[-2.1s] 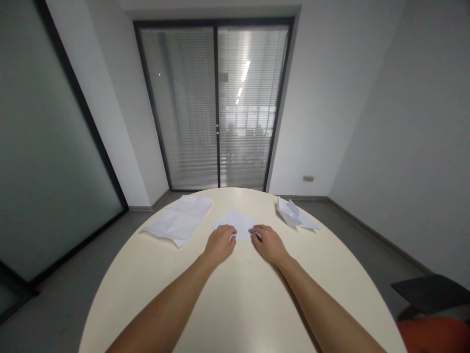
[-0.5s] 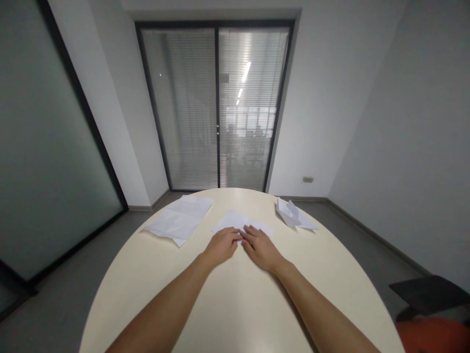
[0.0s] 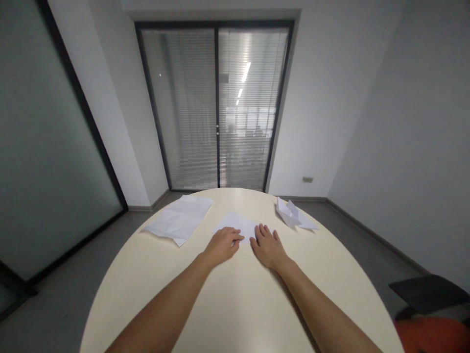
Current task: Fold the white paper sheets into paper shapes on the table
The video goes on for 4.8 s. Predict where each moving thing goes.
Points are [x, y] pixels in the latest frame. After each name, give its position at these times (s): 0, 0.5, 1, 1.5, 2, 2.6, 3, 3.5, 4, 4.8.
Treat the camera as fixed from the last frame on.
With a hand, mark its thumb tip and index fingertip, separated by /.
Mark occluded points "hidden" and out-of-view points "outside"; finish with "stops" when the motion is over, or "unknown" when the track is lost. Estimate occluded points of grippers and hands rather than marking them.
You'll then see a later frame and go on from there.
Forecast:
left hand: [238, 241]/[245, 239] [241, 244]/[246, 241] [241, 244]/[246, 241] [241, 244]/[246, 240] [246, 247]/[250, 244] [247, 250]/[252, 245] [248, 251]/[253, 245] [248, 253]/[253, 244] [248, 258]/[253, 247] [249, 263]/[255, 249]

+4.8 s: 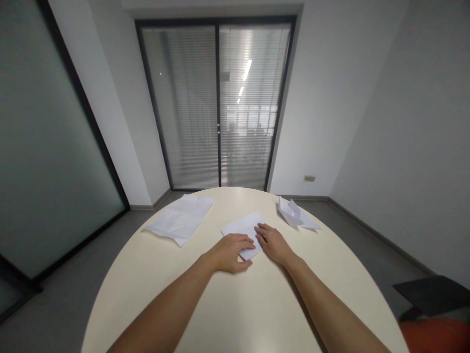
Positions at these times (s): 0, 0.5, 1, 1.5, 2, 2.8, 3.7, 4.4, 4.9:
left hand: [251, 264]/[257, 250] [254, 266]/[254, 250] [248, 266]/[250, 254] [234, 256]/[242, 245] [232, 240]/[233, 228] [237, 249]/[237, 237] [241, 249]/[237, 237] [244, 255]/[239, 239] [241, 251]/[239, 240]
right hand: [258, 235]/[253, 229] [257, 235]/[254, 230] [253, 240]/[249, 236] [251, 242]/[246, 237] [247, 238]/[245, 240] [241, 254]/[234, 240] [245, 249]/[241, 236] [247, 245]/[243, 237] [244, 248]/[239, 238]

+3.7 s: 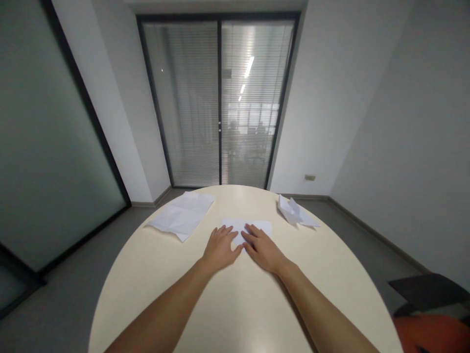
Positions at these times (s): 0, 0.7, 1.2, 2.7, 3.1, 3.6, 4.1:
left hand: [241, 245]/[238, 233] [245, 251]/[239, 235] [241, 246]/[240, 236] [245, 252]/[240, 235] [247, 258]/[243, 238] [244, 258]/[247, 240] [239, 248]/[243, 238]
right hand: [246, 244]/[242, 232] [248, 240]/[244, 233] [245, 244]/[239, 234] [246, 241]/[244, 231] [253, 235]/[249, 233] [254, 236]/[253, 227] [255, 235]/[254, 225]

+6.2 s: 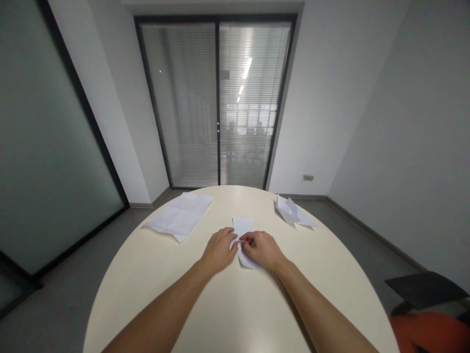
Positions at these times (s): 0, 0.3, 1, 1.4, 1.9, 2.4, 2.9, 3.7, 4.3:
white paper sheet: [243, 242] [248, 251] [254, 263] [252, 258] [252, 255] [251, 266] [243, 241] [242, 236] [242, 236]
left hand: [236, 242]/[239, 237] [241, 252]/[244, 240] [247, 270]/[252, 256] [246, 262]/[250, 248] [246, 263]/[250, 248] [242, 266]/[249, 259] [235, 244]/[237, 245] [241, 247]/[236, 235] [242, 249]/[234, 232]
right hand: [246, 242]/[240, 240] [248, 239]/[244, 235] [254, 240]/[250, 228] [253, 236]/[253, 226] [252, 239]/[248, 229] [256, 236]/[252, 232] [258, 234]/[259, 232] [253, 236]/[252, 235] [253, 236]/[254, 233]

